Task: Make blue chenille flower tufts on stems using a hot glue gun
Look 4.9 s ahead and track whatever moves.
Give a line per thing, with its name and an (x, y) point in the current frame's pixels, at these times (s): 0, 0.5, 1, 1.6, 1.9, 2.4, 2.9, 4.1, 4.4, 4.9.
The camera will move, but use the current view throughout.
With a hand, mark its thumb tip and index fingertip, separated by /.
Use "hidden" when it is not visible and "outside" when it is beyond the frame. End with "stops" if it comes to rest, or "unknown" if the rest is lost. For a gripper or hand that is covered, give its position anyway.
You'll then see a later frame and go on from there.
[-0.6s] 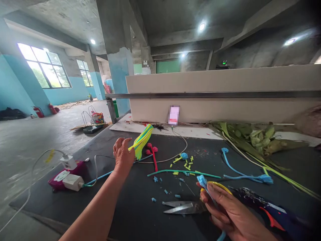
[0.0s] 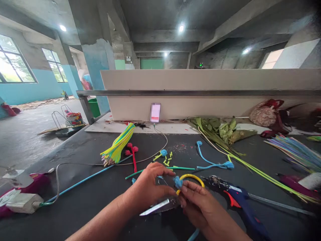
blue chenille flower on stem: (179, 184) (173, 189) (156, 173) (130, 149) (137, 151) (148, 160) (149, 161) (131, 153) (130, 150) (136, 152)
left hand: (176, 195)/(176, 177) (176, 197)/(175, 183) (155, 168)/(157, 170) (132, 149)/(134, 152) (140, 154)/(139, 158) (151, 163)/(146, 165) (149, 157)/(148, 163) (135, 152)/(134, 157) (133, 150)/(133, 155) (138, 154)/(135, 159)
right hand: (180, 185)/(181, 194) (176, 189)/(176, 198) (161, 175)/(160, 178) (166, 159)/(167, 155) (163, 155)/(163, 153) (150, 156)/(150, 159) (152, 158)/(151, 161) (159, 169)/(158, 171) (158, 174)/(156, 176) (135, 166)/(136, 162)

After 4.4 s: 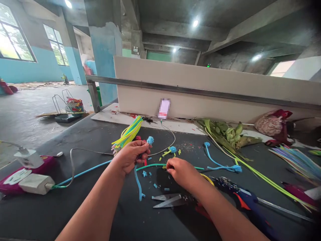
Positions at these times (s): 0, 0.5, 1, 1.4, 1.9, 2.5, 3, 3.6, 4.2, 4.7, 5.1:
blue chenille flower on stem: (148, 144) (155, 146) (158, 150) (158, 151) (159, 149) (158, 146) (161, 150) (163, 152) (160, 150) (163, 152) (158, 146)
dark blue hot glue gun: (242, 195) (242, 195) (251, 202) (258, 203) (229, 154) (196, 162) (195, 163) (197, 162) (199, 163) (195, 164) (203, 163)
left hand: (153, 144)/(150, 149) (158, 149)/(152, 153) (163, 154)/(156, 157) (162, 153)/(156, 158) (160, 150)/(155, 152) (152, 149)/(154, 154) (156, 151)/(157, 158) (160, 155)/(161, 162) (161, 151)/(157, 156) (164, 153)/(160, 157) (159, 148)/(158, 151)
right hand: (170, 170)/(168, 172) (146, 160)/(146, 156) (255, 212)/(261, 215) (260, 212)/(257, 213) (221, 160)/(214, 153) (192, 169)/(186, 162) (189, 170)/(186, 165) (190, 170)/(187, 163) (193, 169)/(190, 163) (188, 171)/(186, 163) (194, 170)/(193, 159)

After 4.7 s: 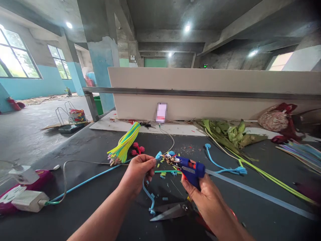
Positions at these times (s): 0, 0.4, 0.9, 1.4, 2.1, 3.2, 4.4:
blue chenille flower on stem: (157, 159) (151, 152) (157, 158) (156, 157) (156, 158) (157, 159) (154, 155)
dark blue hot glue gun: (191, 169) (198, 167) (194, 171) (202, 172) (198, 176) (194, 177) (210, 173)
left hand: (157, 160)/(155, 164) (152, 155)/(152, 158) (158, 161)/(156, 166) (156, 164)/(155, 166) (156, 165)/(155, 168) (155, 164)/(154, 167) (154, 158)/(152, 164)
right hand: (183, 177)/(182, 168) (188, 176)/(189, 164) (186, 178)/(185, 167) (190, 179)/(190, 162) (189, 183)/(190, 164) (189, 183)/(191, 164) (201, 179)/(199, 168)

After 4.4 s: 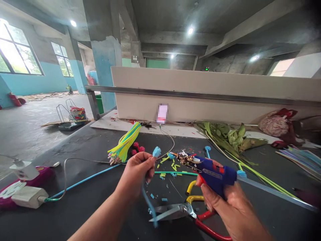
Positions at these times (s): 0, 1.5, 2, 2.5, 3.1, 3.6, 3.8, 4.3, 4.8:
blue chenille flower on stem: (155, 155) (156, 161) (157, 162) (155, 156) (147, 151) (147, 151) (149, 154) (156, 158) (159, 161)
dark blue hot glue gun: (215, 175) (211, 184) (201, 187) (231, 193) (264, 201) (256, 205) stops
left hand: (156, 158)/(153, 164) (157, 170)/(154, 173) (157, 169)/(155, 175) (156, 159)/(154, 169) (150, 154)/(150, 157) (149, 155)/(146, 159) (151, 158)/(147, 163) (156, 162)/(152, 166) (160, 164)/(154, 167)
right hand: (202, 182)/(200, 170) (202, 192)/(200, 172) (200, 195)/(195, 174) unknown

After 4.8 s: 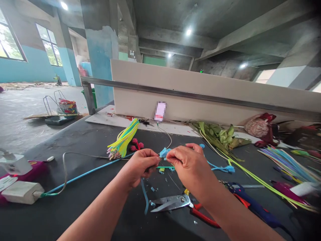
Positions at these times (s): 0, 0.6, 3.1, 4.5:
blue chenille flower on stem: (162, 155) (162, 158) (152, 118) (155, 121)
left hand: (163, 158)/(157, 161) (163, 161)/(158, 162) (152, 115)/(151, 116) (157, 118)/(157, 119)
right hand: (172, 156)/(171, 163) (168, 157)/(168, 161) (163, 155)/(162, 153) (165, 154)/(164, 153)

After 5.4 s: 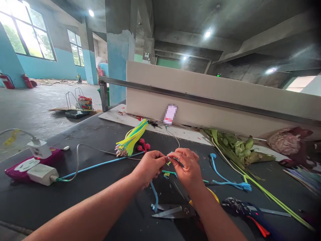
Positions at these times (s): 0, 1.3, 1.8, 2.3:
blue chenille flower on stem: (165, 161) (166, 158) (154, 147) (154, 146)
left hand: (169, 157)/(165, 163) (167, 159)/(163, 164) (158, 147)/(155, 152) (155, 148)/(153, 150)
right hand: (171, 156)/(168, 156) (171, 156)/(169, 154) (240, 152)/(233, 139) unknown

